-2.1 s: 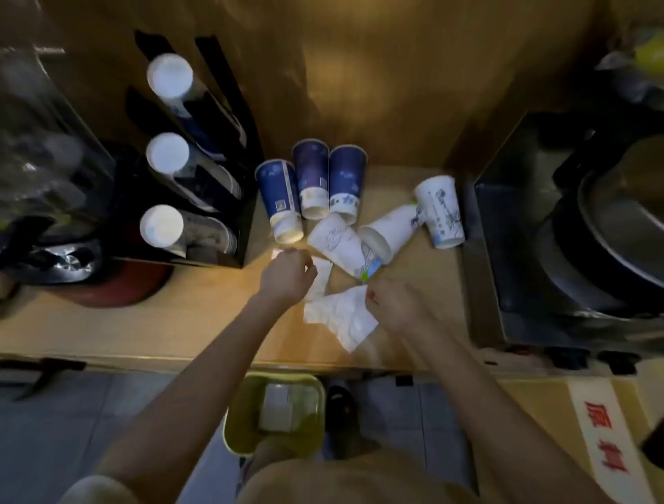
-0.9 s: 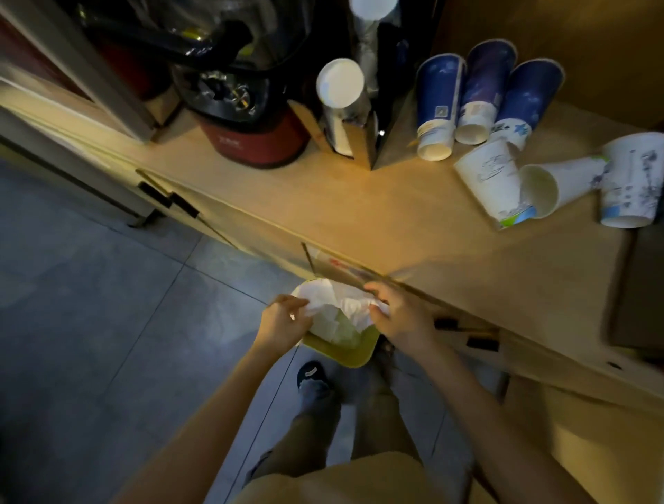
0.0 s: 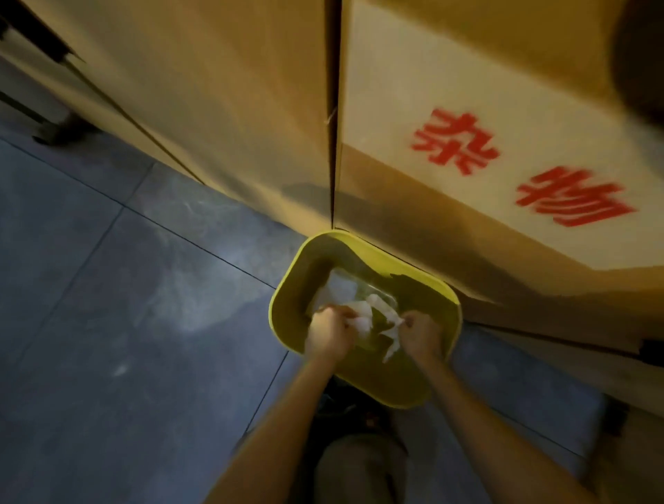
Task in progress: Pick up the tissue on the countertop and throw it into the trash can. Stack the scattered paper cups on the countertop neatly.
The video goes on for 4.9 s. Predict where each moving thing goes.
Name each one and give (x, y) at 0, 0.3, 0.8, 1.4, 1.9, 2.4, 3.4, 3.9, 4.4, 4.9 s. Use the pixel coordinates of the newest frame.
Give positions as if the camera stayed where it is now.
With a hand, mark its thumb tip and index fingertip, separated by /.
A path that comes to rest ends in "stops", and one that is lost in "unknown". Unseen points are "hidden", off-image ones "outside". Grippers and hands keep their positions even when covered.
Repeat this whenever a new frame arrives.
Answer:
small folded white tissue: (358, 315) (344, 307) hidden hidden hidden hidden hidden hidden hidden hidden
large crumpled white tissue: (387, 322) (381, 305) (377, 316) (377, 316) (377, 316) (377, 316) (377, 316) (377, 316) hidden hidden
left hand: (351, 323)/(354, 316) (367, 322)/(362, 316) (384, 297)/(375, 312) unknown
right hand: (401, 325)/(397, 323) (385, 323)/(387, 319) (402, 298)/(414, 322) unknown

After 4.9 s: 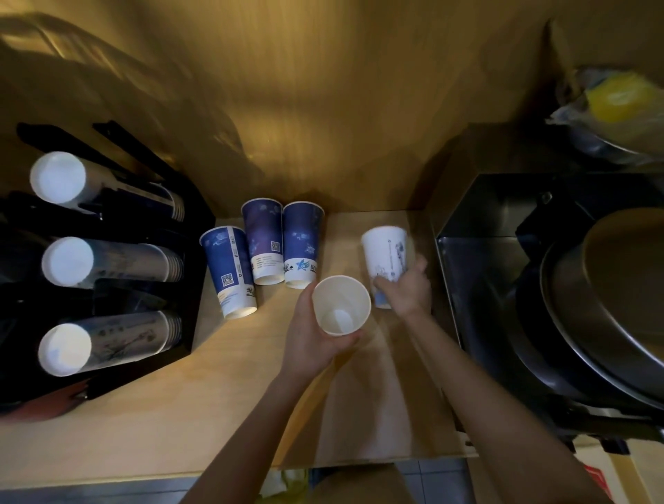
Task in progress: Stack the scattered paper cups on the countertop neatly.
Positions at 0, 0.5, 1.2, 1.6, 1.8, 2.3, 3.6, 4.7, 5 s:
white paper cup with blue-green base: (341, 306) (341, 325) hidden hidden hidden hidden hidden hidden hidden
white paper cup with ink drawing: (385, 262) (342, 277) (390, 284) (410, 280) (408, 283) (400, 276) stops
blue paper cup with white stripe: (229, 271) (229, 271) (229, 271) (229, 271) (229, 271) (225, 257) (245, 267) (278, 284) (277, 294)
purple-blue paper cup: (265, 240) (265, 240) (265, 240) (265, 240) (265, 240) (265, 240) (275, 224) (263, 236) (263, 259)
left hand: (364, 334)/(323, 280) (364, 334)/(328, 283) (415, 312)/(374, 259) (424, 314)/(387, 250) (422, 324)/(383, 247) (247, 248)/(233, 247) (254, 277)/(229, 260) (284, 299)/(254, 269) (284, 300)/(253, 270)
right hand: (376, 278)/(413, 258) (334, 324)/(377, 256) (378, 303)/(410, 255) (398, 298)/(428, 258) (406, 269)/(433, 259) (313, 230)/(326, 221) (268, 244)/(292, 226) (253, 281)/(277, 226) (253, 284)/(270, 224)

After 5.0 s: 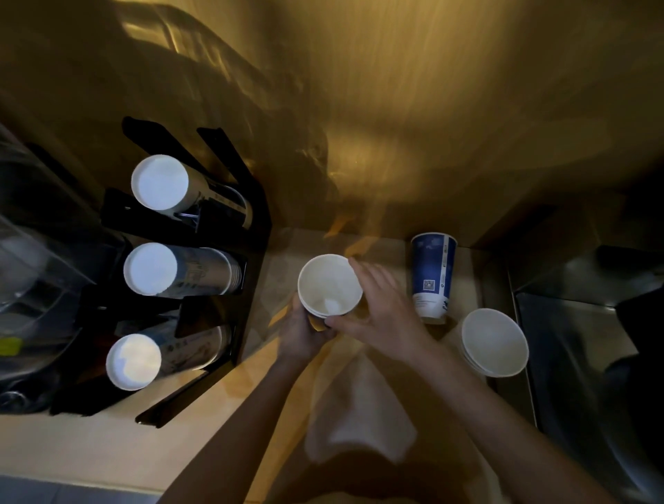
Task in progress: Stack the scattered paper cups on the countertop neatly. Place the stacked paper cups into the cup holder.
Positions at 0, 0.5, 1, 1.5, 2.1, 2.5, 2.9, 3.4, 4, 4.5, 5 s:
blue paper cup with white stripe: (324, 314) (321, 318) (320, 319) (321, 316) (323, 314) (319, 308) (295, 269) (216, 163) (112, 112) (135, 141) (170, 166)
blue paper cup with star print: (432, 275) (446, 281) (441, 272) (385, 210) (330, 283) (324, 278) (339, 287) (202, 342) hidden hidden hidden
left hand: (342, 330)/(311, 290) (336, 331)/(309, 293) (337, 333)/(312, 295) (337, 333)/(311, 292) (340, 330)/(312, 290) (332, 338)/(309, 298) (290, 296)/(283, 232) (104, 140)/(96, 83) outside (90, 114)/(24, 43) (161, 174)/(112, 120)
right hand: (327, 318)/(350, 254) (425, 250)/(453, 247) (426, 264)/(466, 241) (379, 212)/(430, 137) (337, 311)/(345, 263) (360, 269)/(348, 262) (354, 243)/(323, 308) (217, 250)/(220, 222) (120, 211)/(151, 107) (130, 179)/(149, 89) (160, 183)/(168, 118)

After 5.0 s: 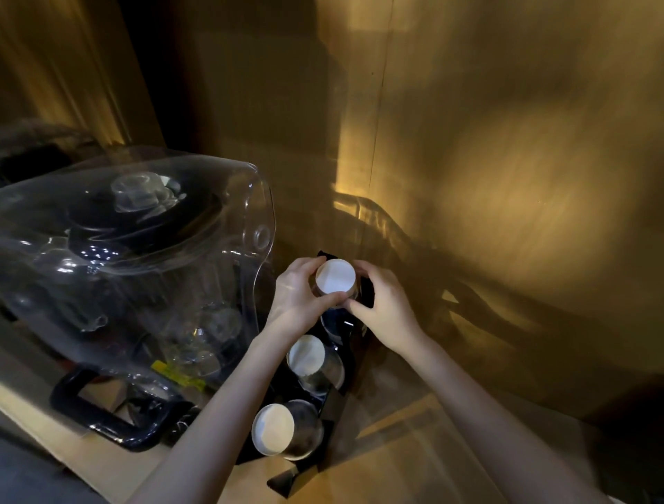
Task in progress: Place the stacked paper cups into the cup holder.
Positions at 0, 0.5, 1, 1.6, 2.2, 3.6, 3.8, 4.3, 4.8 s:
white paper cup with green and blue print: outside outside outside outside (463, 387) (268, 414) (268, 417) (277, 428) (281, 427)
blue paper cup with white stripe: (336, 285) (349, 290) (340, 296) stops
left hand: (346, 294)/(325, 256) (364, 306)/(348, 262) (556, 467)/(535, 412) outside (487, 430)/(477, 419) (254, 453)/(242, 372) (260, 454)/(252, 375) (273, 459)/(267, 392) (280, 455)/(268, 394)
right hand: (340, 298)/(354, 260) (367, 307)/(368, 272) (592, 471)/(618, 434) outside (525, 476)/(524, 442) (239, 468)/(287, 394) (256, 455)/(288, 392) (272, 445)/(288, 399) (276, 442)/(287, 407)

